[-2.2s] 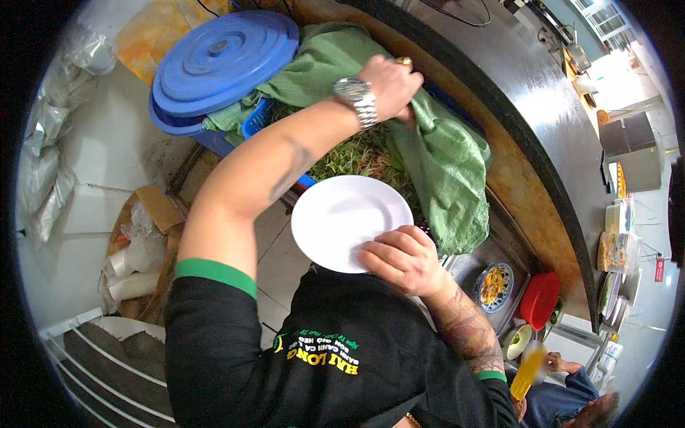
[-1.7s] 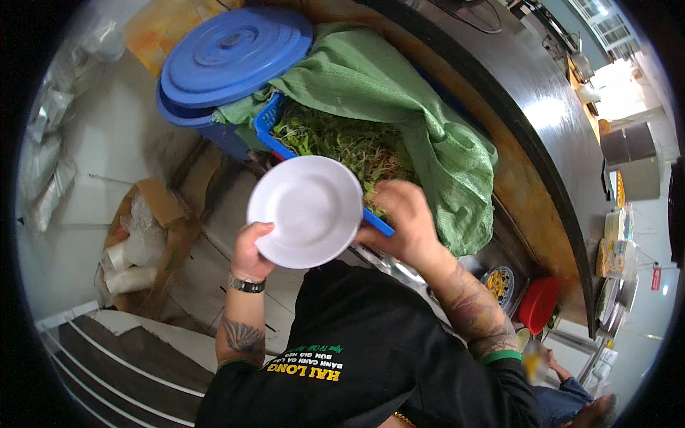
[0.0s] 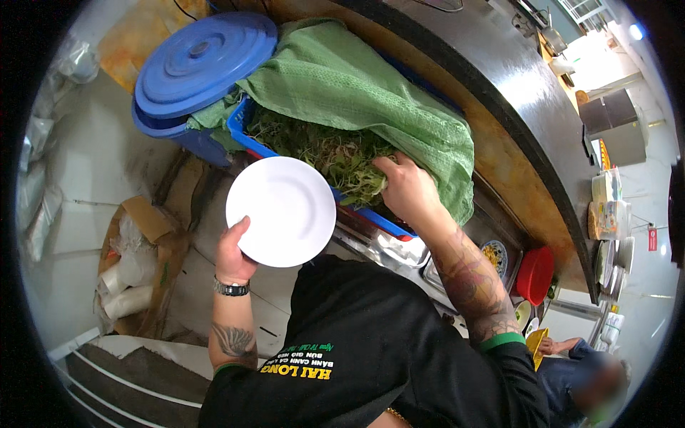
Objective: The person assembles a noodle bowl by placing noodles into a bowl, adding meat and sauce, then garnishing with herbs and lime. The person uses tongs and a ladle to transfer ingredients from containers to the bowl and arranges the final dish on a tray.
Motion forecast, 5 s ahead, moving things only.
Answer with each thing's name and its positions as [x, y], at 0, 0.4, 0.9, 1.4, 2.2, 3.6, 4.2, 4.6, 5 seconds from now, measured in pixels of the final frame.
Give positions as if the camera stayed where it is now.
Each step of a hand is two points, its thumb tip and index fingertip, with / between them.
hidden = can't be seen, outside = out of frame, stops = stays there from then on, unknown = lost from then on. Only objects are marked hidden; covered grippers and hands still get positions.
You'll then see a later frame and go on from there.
white plate: [280, 211] [307, 202] [334, 196] [342, 211] [488, 273] [466, 256] [472, 263] stops
handful of green sprouts: [364, 177] [384, 164] [344, 186] [349, 200] [487, 274] [465, 256] [472, 262] stops
left hand: [242, 220]/[255, 204] [260, 198]/[286, 183] [290, 187]/[322, 169] [287, 199]/[324, 177] [412, 226]/[437, 235] [425, 230]/[427, 231] [423, 224]/[420, 224] [419, 251]/[396, 246] [420, 274]/[406, 272]
right hand: [390, 180]/[377, 160] [406, 174]/[399, 138] [360, 210]/[328, 163] [356, 239]/[343, 166] [498, 320]/[524, 283] [496, 305]/[489, 302] [498, 346]/[497, 343] [509, 339]/[507, 336] [510, 340]/[508, 337]

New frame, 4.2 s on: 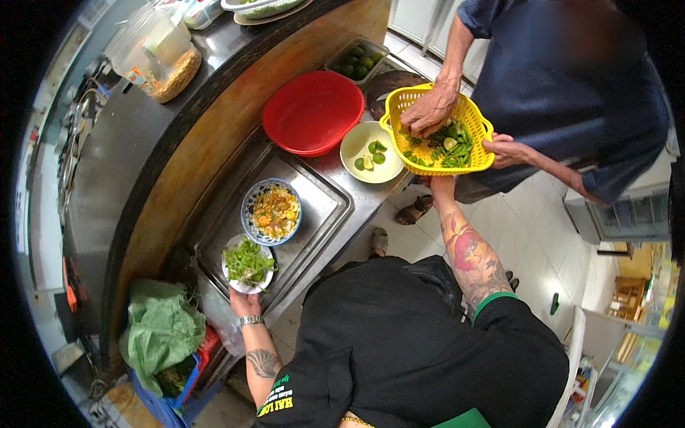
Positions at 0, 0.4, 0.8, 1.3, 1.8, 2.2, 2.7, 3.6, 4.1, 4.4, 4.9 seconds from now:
small white saucer with chilies: hidden hidden hidden [412, 106] [404, 118] [346, 190] [321, 208] [312, 214] stops
blue patterned noodle bowl: [272, 212] [272, 212] [272, 212] [272, 212] [272, 212] [272, 212] [260, 207] stops
lime wedges: [364, 163] [364, 163] [364, 163] [364, 163] [364, 163] [364, 163] [364, 163] [371, 166] [320, 216] [323, 207] [324, 209]
left hand: [228, 285]/[236, 277] [244, 301]/[251, 304] [259, 311]/[267, 310] [260, 315]/[267, 311] [266, 301]/[275, 297] [284, 254]/[301, 253] [272, 229]/[288, 223] [283, 270]/[295, 267] [290, 268]/[301, 265] [288, 274]/[298, 270] [266, 300]/[261, 299]
right hand: [430, 166]/[428, 162] [433, 136]/[430, 135] [434, 136]/[431, 136] [429, 117]/[426, 118] [422, 129]/[420, 132] [376, 191]/[374, 195] [340, 211]/[342, 214] [365, 159]/[361, 156] [318, 220]/[325, 219] [323, 206]/[324, 199] [334, 193]/[334, 181]

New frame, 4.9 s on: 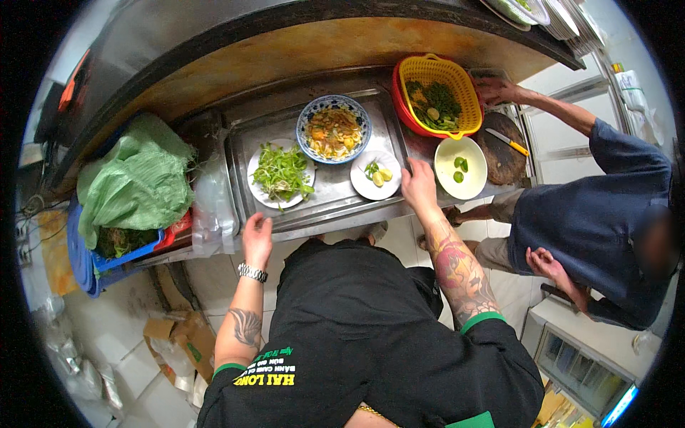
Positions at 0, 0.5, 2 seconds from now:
steel serving tray: [318, 158] [319, 163] [320, 178]
left hand: [269, 219]/[262, 214] [252, 206]/[242, 206] [243, 225]/[243, 242]
right hand: [403, 170]/[409, 160] [417, 168]/[418, 160] [419, 163]/[419, 174]

